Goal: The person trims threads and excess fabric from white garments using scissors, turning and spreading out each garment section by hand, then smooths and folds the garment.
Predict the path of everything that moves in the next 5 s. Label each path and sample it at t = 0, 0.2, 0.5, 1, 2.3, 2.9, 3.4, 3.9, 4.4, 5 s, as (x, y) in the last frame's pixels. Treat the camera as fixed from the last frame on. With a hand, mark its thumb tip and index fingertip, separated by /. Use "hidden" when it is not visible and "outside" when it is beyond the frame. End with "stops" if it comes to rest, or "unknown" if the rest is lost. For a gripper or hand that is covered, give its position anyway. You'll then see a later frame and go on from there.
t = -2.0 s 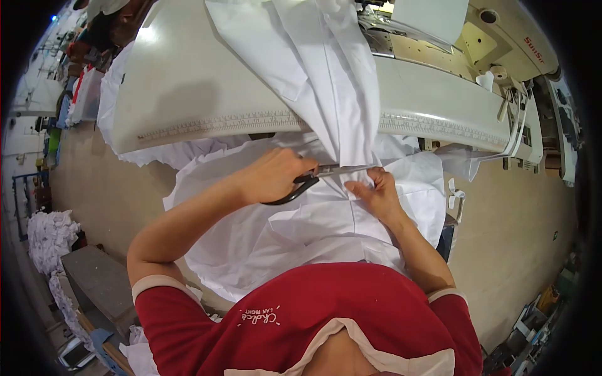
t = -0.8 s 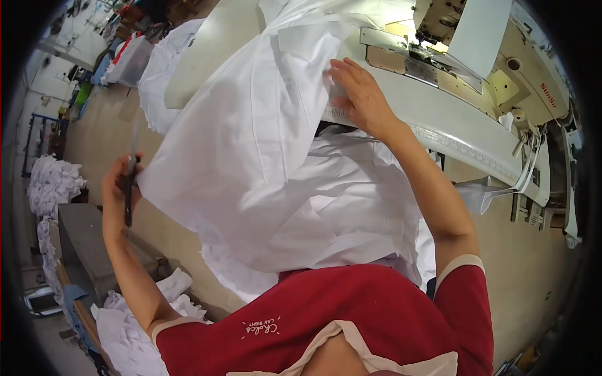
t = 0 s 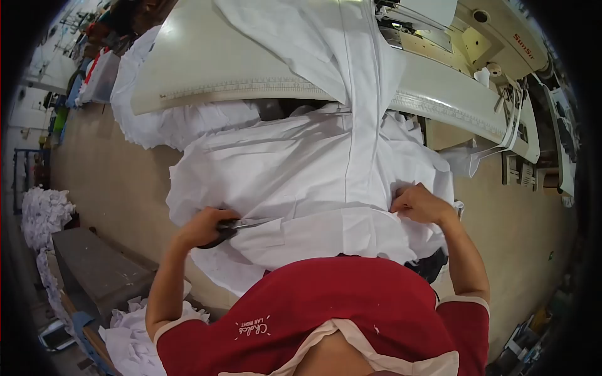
black-handled scissors: (230, 227) (201, 188) (300, 133) (297, 113) (222, 247) (302, 117) (269, 43) (206, 166) (245, 235) (285, 134)
white garment panel: (306, 183) (310, 184) (318, 187) (316, 188) hidden hidden hidden hidden hidden hidden
white garment panel: (325, 42) (325, 42) (325, 42) (325, 42) (303, 187) (302, 177) (303, 177) (375, 176) hidden hidden
white garment panel: hidden hidden hidden hidden (323, 47) (323, 47) (331, 44) (269, 117) (303, 182) (298, 191)
left hand: (226, 230)/(236, 216) (202, 195)/(216, 175) (280, 139)/(313, 119) (289, 115)/(309, 102) (210, 253)/(219, 237) (284, 118)/(311, 107) (264, 57)/(277, 35) (202, 170)/(205, 152) (232, 242)/(246, 229) (275, 138)/(291, 127)
right hand: (408, 216)/(399, 213) (402, 162)/(396, 147) (357, 145)/(355, 144) (373, 153)/(378, 149) (412, 236)/(405, 228) (344, 132)/(340, 132) (356, 145)/(358, 136) (358, 80)/(337, 55) (414, 240)/(396, 223) (333, 149)/(328, 145)

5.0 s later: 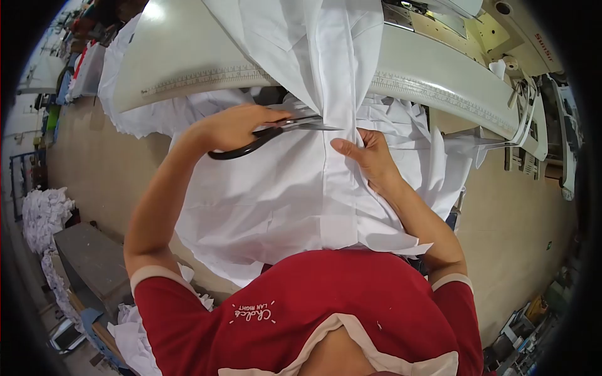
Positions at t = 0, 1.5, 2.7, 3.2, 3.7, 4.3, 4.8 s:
black-handled scissors: (280, 127) (125, 216) (299, 104) (307, 110) (258, 33) (184, 179) (240, 239)
white garment panel: (296, 193) (326, 195) hidden hidden hidden hidden hidden
white garment panel: (310, 42) (199, 125) (303, 187) (303, 184) (301, 169) (348, 177) hidden
white garment panel: hidden hidden (318, 25) (318, 25) (317, 18) (237, 88) (317, 177)
left hand: (268, 132)/(287, 118) (133, 226)/(118, 202) (265, 125)/(302, 103) (292, 113)/(312, 102) (254, 50)/(267, 29) (180, 186)/(181, 164) (231, 252)/(246, 234)
right hand: (334, 144)/(329, 138) (320, 59)/(307, 44) (341, 131)/(335, 131) (344, 132)/(338, 131) (352, 129)/(366, 123) (357, 37)/(336, 21) (422, 234)/(409, 214)

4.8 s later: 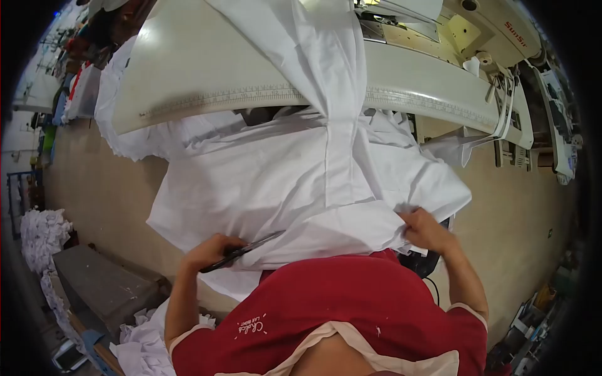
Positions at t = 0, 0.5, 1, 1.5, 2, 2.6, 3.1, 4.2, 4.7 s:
black-handled scissors: (237, 252) (272, 139) (269, 108) (197, 86) (141, 251) (223, 177) (295, 138) (197, 65) (72, 135)
white garment panel: (306, 188) (297, 196) (293, 188) (284, 177) hidden hidden hidden hidden hidden
white garment panel: (310, 42) (310, 42) (310, 42) (270, 58) (257, 175) (296, 205) (300, 201) (277, 198) (277, 198)
white garment panel: hidden hidden hidden hidden (280, 58) (280, 58) (280, 58) (261, 55) (267, 95)
left hand: (229, 264)/(243, 247) (262, 145)/(281, 124) (248, 116)/(263, 102) (190, 93)/(194, 75) (147, 246)/(144, 230) (218, 186)/(230, 160) (281, 141)/(293, 132) (189, 72)/(190, 54) (85, 151)/(76, 127)
right hand: (411, 234)/(397, 216) (332, 137)/(328, 136) (344, 152)/(351, 147) (373, 98)/(357, 77) (408, 123)/(389, 100) (363, 146)/(358, 131) (346, 144)/(358, 133) (352, 81)/(342, 69) (491, 100)/(490, 83)

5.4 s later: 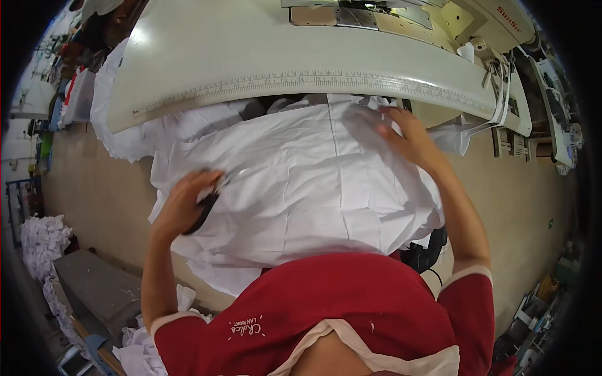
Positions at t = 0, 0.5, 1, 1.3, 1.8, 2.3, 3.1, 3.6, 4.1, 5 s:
black-handled scissors: (216, 186) (272, 127) (301, 107) (311, 103) (317, 101) (325, 99) (437, 104) (522, 118) (526, 97) hidden
white garment panel: (306, 179) (305, 178) (304, 181) (309, 179) (311, 176) (319, 172) (429, 140) (429, 140) (429, 140) (308, 180)
left hand: (214, 196)/(222, 173) (253, 142)/(272, 115) (272, 121)/(299, 90) (285, 115)/(306, 90) (278, 113)/(306, 93) (280, 114)/(313, 89) (427, 133)/(428, 95) (383, 159)/(394, 137) (340, 177)/(343, 151) (322, 129)/(301, 111)
right hand: (384, 124)/(381, 110) (352, 108)/(353, 105) (359, 94)/(365, 91) (363, 93)/(367, 91) (362, 90)/(366, 90) (361, 90)/(364, 91) (416, 154)/(431, 101) (516, 131)/(528, 122) (513, 111)/(516, 98) (386, 197)/(378, 184)

